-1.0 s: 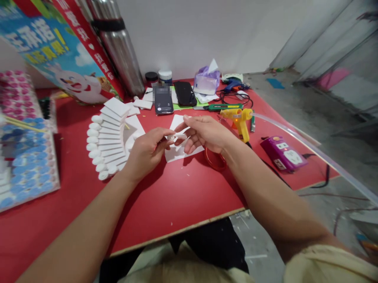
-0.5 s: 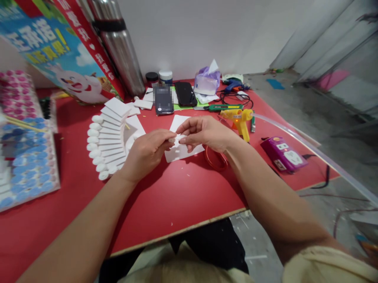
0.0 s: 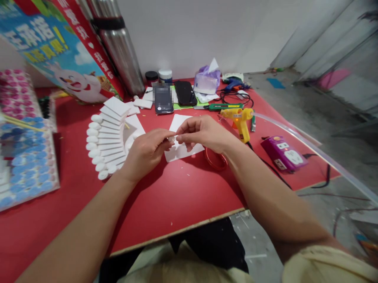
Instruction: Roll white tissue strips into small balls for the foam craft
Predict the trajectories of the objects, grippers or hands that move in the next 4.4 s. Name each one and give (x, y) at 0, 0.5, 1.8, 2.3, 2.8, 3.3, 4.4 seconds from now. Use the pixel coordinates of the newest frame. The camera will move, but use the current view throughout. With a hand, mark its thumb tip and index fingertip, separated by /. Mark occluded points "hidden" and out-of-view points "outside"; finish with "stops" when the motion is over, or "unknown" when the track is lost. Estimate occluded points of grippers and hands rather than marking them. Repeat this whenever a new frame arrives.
right hand: (177, 140)/(178, 138) (179, 135)/(186, 139) (179, 131)/(178, 135) (179, 136)/(180, 140) (176, 134)/(184, 139) (177, 132)/(178, 142) (175, 136)/(180, 141)

